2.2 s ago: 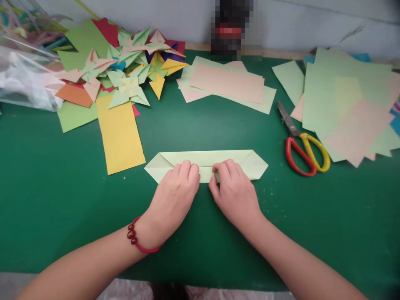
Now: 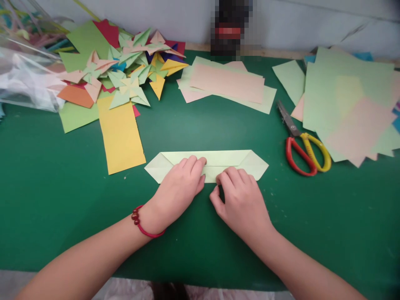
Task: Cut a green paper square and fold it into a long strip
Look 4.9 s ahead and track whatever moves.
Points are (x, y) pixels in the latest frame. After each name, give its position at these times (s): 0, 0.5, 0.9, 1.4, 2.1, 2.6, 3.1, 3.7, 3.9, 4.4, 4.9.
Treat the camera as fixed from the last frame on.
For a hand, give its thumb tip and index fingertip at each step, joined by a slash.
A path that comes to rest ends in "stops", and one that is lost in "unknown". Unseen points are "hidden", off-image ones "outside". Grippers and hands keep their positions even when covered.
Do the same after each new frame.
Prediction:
left hand: (201, 176)/(204, 166) (201, 175)/(205, 166) (202, 176)/(207, 173) (209, 178)/(209, 172) (210, 180)/(210, 172) (210, 179)/(209, 172) (207, 174)/(207, 173) (211, 180)/(210, 172) (209, 179)/(209, 171) (206, 176)/(208, 161) (202, 176)/(210, 172)
right hand: (217, 185)/(220, 188) (223, 180)/(225, 188) (223, 176)/(227, 186) (222, 168)/(230, 177) (222, 173)/(226, 182) (241, 173)/(245, 182) (238, 168)/(246, 181) (228, 170)/(234, 181) (221, 172)/(223, 174) (220, 169)/(216, 162) (215, 172)/(216, 165)

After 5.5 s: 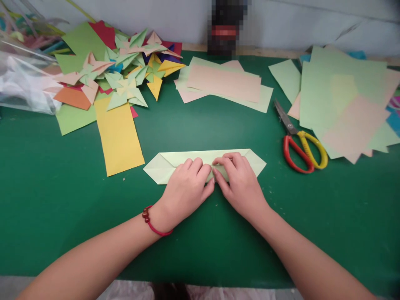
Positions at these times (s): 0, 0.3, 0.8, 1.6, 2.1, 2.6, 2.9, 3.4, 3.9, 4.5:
left hand: (211, 177)/(206, 176) (207, 177)/(205, 176) (202, 183)/(207, 180) (175, 190)/(181, 192) (166, 194)/(170, 198) (161, 192)/(165, 200) (166, 185)/(164, 194) (168, 176)/(163, 186) (197, 172)/(194, 168) (199, 185)/(211, 170)
right hand: (217, 170)/(214, 163) (216, 171)/(214, 164) (215, 172)/(214, 164) (216, 172)/(214, 164) (217, 172)/(215, 164) (217, 171)/(214, 165) (216, 171)/(214, 165) (219, 170)/(215, 166) (219, 170)/(215, 166) (223, 164)/(222, 158)

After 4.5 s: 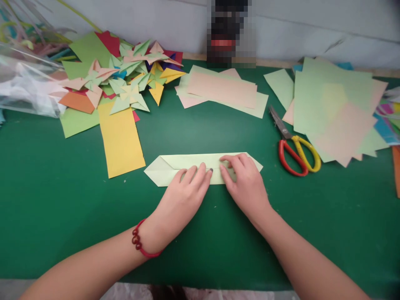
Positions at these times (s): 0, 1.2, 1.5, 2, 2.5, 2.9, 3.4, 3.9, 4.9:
left hand: (198, 187)/(210, 172) (197, 190)/(210, 172) (197, 188)/(210, 172) (197, 185)/(210, 173) (203, 179)/(209, 173) (207, 187)/(209, 176) (195, 185)/(203, 182) (198, 186)/(200, 174) (188, 168)/(193, 163)
right hand: (221, 167)/(220, 161) (220, 178)/(224, 187) (232, 178)/(235, 188) (235, 178)/(238, 188) (246, 159)/(246, 159) (237, 164)/(241, 167) (238, 166)/(240, 168) (243, 162)/(239, 157) (229, 171)/(227, 166)

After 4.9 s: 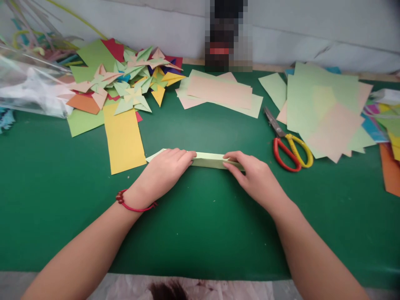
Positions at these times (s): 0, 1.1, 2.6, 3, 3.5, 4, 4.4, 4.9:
light green folded paper strip: (202, 160) (206, 163) (213, 173) (216, 175) (215, 174) (215, 181) stops
left hand: (189, 163)/(193, 159) (187, 165)/(185, 162) (213, 169)/(223, 185) (217, 173)/(226, 184) (216, 171)/(229, 181) (218, 175)/(226, 188) (221, 187)/(226, 192) (223, 193)/(225, 191)
right hand: (227, 166)/(225, 161) (229, 160)/(226, 148) (215, 164)/(211, 168) (215, 162)/(206, 164) (214, 161)/(208, 164) (216, 158)/(210, 165) stops

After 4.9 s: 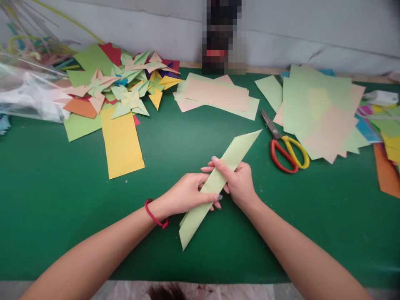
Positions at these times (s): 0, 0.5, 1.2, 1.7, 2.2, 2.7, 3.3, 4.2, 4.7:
light green folded paper strip: (215, 183) (215, 186) (212, 190) (209, 196) (209, 185) (209, 187) (207, 192) (209, 192) (208, 196)
left hand: (222, 196)/(223, 194) (224, 199)/(224, 195) (218, 179)/(219, 198) (218, 181)/(213, 202) (214, 172)/(215, 191) (214, 171)/(217, 191) (216, 175)/(212, 193) (216, 178)/(215, 197) (217, 181)/(211, 201)
right hand: (214, 160)/(209, 168) (217, 157)/(209, 165) (226, 152)/(213, 163) (234, 143)/(223, 157) (222, 157)/(209, 155) (220, 158)/(207, 157) (239, 147)/(223, 149) (223, 154)/(217, 157) (226, 152)/(221, 156)

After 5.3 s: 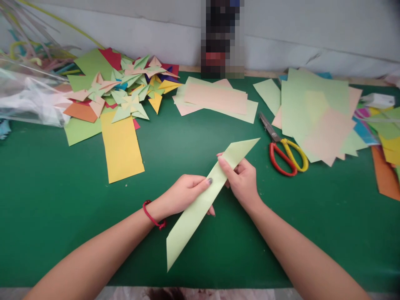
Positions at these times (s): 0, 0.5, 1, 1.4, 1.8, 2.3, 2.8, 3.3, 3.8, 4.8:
left hand: (214, 180)/(213, 198) (214, 178)/(218, 193) (212, 178)/(213, 194) (212, 178)/(215, 194) (212, 179)/(215, 194) (213, 181)/(206, 199) (213, 180)/(208, 199) (212, 176)/(220, 191) (212, 176)/(218, 192) (215, 180)/(213, 199)
right hand: (221, 160)/(218, 157) (217, 165)/(216, 149) (219, 163)/(211, 152) (222, 162)/(211, 153) (223, 160)/(212, 155) (235, 152)/(224, 149) (235, 154)/(221, 149) (219, 165)/(206, 158) (214, 171)/(205, 158) (222, 166)/(211, 169)

